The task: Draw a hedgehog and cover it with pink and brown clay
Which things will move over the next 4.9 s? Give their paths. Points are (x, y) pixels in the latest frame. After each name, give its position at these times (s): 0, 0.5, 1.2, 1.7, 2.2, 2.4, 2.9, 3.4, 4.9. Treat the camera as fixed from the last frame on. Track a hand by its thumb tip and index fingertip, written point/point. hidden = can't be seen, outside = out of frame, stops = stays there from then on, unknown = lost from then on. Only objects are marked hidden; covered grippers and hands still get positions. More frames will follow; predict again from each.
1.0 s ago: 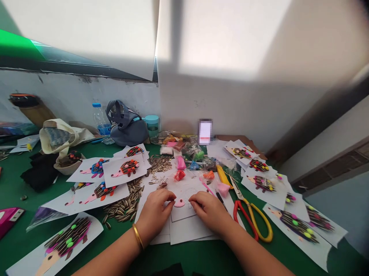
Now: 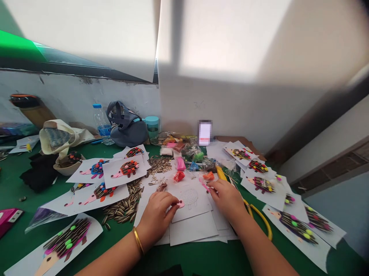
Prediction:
left hand: (178, 204)/(179, 205) (179, 204)/(180, 205) (174, 201)/(176, 201) (171, 204)/(174, 206) (172, 203)/(173, 206) (171, 205)/(173, 206) (171, 204)/(173, 206) (168, 203)/(171, 202) (172, 212)/(177, 198)
right hand: (210, 188)/(206, 187) (209, 191)/(207, 192) (204, 194)/(202, 194) (201, 196)/(199, 197) (194, 203)/(190, 202) (194, 203)/(190, 202) (194, 203)/(190, 202) (194, 203)/(191, 203) (187, 202)/(179, 201)

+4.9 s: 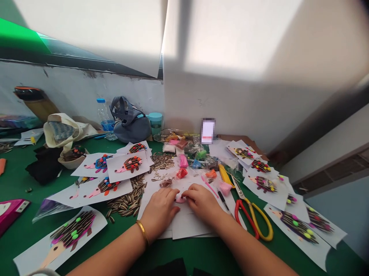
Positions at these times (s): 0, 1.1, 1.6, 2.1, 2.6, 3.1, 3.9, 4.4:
brown clay in plastic wrap: (166, 182) (166, 182) (166, 182) (166, 182) (166, 182) (168, 183) (184, 195) (186, 196)
left hand: (175, 207)/(180, 194) (176, 209)/(180, 193) (176, 208)/(183, 196) (180, 202)/(180, 192) (174, 192)/(176, 192) (168, 189)/(169, 191) (176, 196)/(179, 193) (182, 205)/(190, 194)
right hand: (189, 198)/(182, 197) (185, 196)/(182, 198) (192, 193)/(186, 189) (189, 194)/(187, 194) (188, 195)/(183, 198) (193, 191)/(188, 189) (184, 202)/(181, 196) (185, 199)/(183, 200)

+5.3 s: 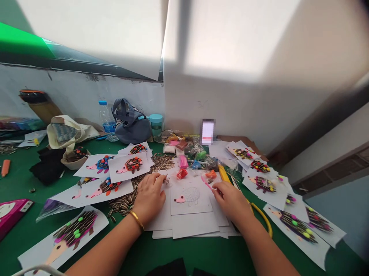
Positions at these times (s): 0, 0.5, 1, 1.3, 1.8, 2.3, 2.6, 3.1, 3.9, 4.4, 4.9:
pink sculpting tool: (209, 186) (209, 187) (206, 181) (205, 185) (199, 212) (202, 225) (197, 224) (194, 223) stops
brown clay in plastic wrap: (164, 180) (157, 178) stops
left hand: (160, 189)/(166, 178) (176, 214)/(181, 185) (186, 220)/(184, 186) (181, 222)/(182, 194) (189, 221)/(187, 192) (184, 220)/(185, 201) stops
right hand: (214, 188)/(212, 189) (217, 191)/(214, 190) (213, 186)/(209, 182) (204, 192)/(202, 180) (198, 210)/(199, 214) (200, 221)/(194, 223) (196, 221)/(190, 223) stops

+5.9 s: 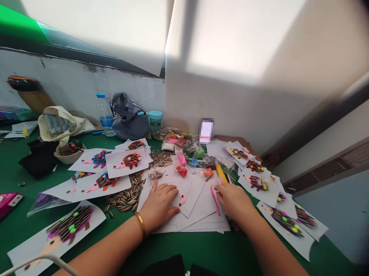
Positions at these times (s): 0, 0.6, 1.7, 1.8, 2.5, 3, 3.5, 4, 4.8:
pink sculpting tool: (215, 200) hidden (214, 191) stops
red clay in plastic wrap: (182, 171) (182, 173) (188, 192) (187, 193) (184, 197) (184, 196) (203, 174) (210, 180) (210, 180)
tiny strip of red clay: hidden hidden hidden hidden hidden hidden (175, 185) (182, 194) (188, 192)
left hand: (178, 209)/(180, 194) (175, 191)/(175, 189) (179, 194)/(182, 189) (178, 193)/(180, 190) (181, 197)/(183, 196) (178, 195)/(178, 197) (174, 186)/(174, 194) (181, 190)/(179, 200) (177, 189)/(189, 197)
right hand: (220, 192)/(216, 192) (184, 175)/(184, 173) (190, 192)/(187, 193) (190, 194)/(187, 194) (186, 199)/(181, 202) (187, 197)/(182, 199) (206, 181)/(201, 169) (187, 197)/(183, 189) (190, 192)/(185, 190)

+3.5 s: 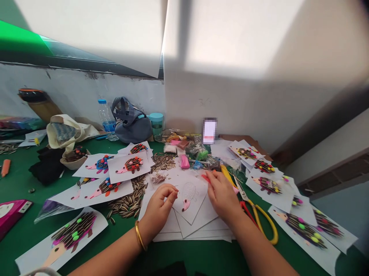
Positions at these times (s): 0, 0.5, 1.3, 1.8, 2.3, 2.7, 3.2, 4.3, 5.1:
red clay in plastic wrap: (207, 177) (214, 184) stops
tiny strip of red clay: (176, 190) (182, 199) (186, 198) (195, 197) (186, 206) hidden hidden hidden (188, 212)
left hand: (176, 192)/(176, 200) (183, 196)/(181, 206) (179, 195)/(192, 202) (182, 220)/(184, 189) (182, 213)/(183, 186) stops
right hand: (210, 185)/(205, 172) (189, 203)/(185, 195) (193, 197)/(187, 195) (199, 197)/(198, 200) (193, 206)/(187, 206) (201, 214)/(189, 204) (201, 218)/(191, 206) (200, 222)/(188, 216) (199, 221)/(190, 217)

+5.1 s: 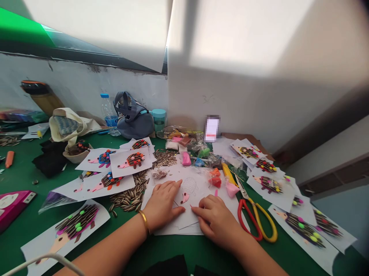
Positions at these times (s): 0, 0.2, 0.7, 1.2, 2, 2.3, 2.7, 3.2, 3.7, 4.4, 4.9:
pink sculpting tool: (216, 193) (216, 193) (216, 193) (216, 193) (216, 193) (219, 202) (215, 200) (197, 195) (181, 207) (182, 211) (197, 202)
tiny strip of red clay: (191, 206) (189, 208) (179, 217) (179, 217) (179, 217) (179, 217) (179, 217) (179, 217) (179, 217) (181, 210) (183, 208)
left hand: (182, 207)/(183, 182) (182, 207)/(183, 182) (182, 207)/(183, 182) (180, 206)/(183, 182) (181, 214)/(181, 181) (177, 214)/(180, 181) (180, 217)/(181, 181) (179, 215)/(181, 181) stops
right hand: (199, 217)/(190, 213) (199, 217)/(189, 211) (203, 212)/(193, 206) (206, 213)/(198, 208) (216, 211)/(216, 206) (222, 209)/(222, 212) (227, 206)/(222, 201) (206, 193)/(203, 196) (191, 205)/(184, 205) (189, 207)/(190, 209) (206, 199)/(201, 200)

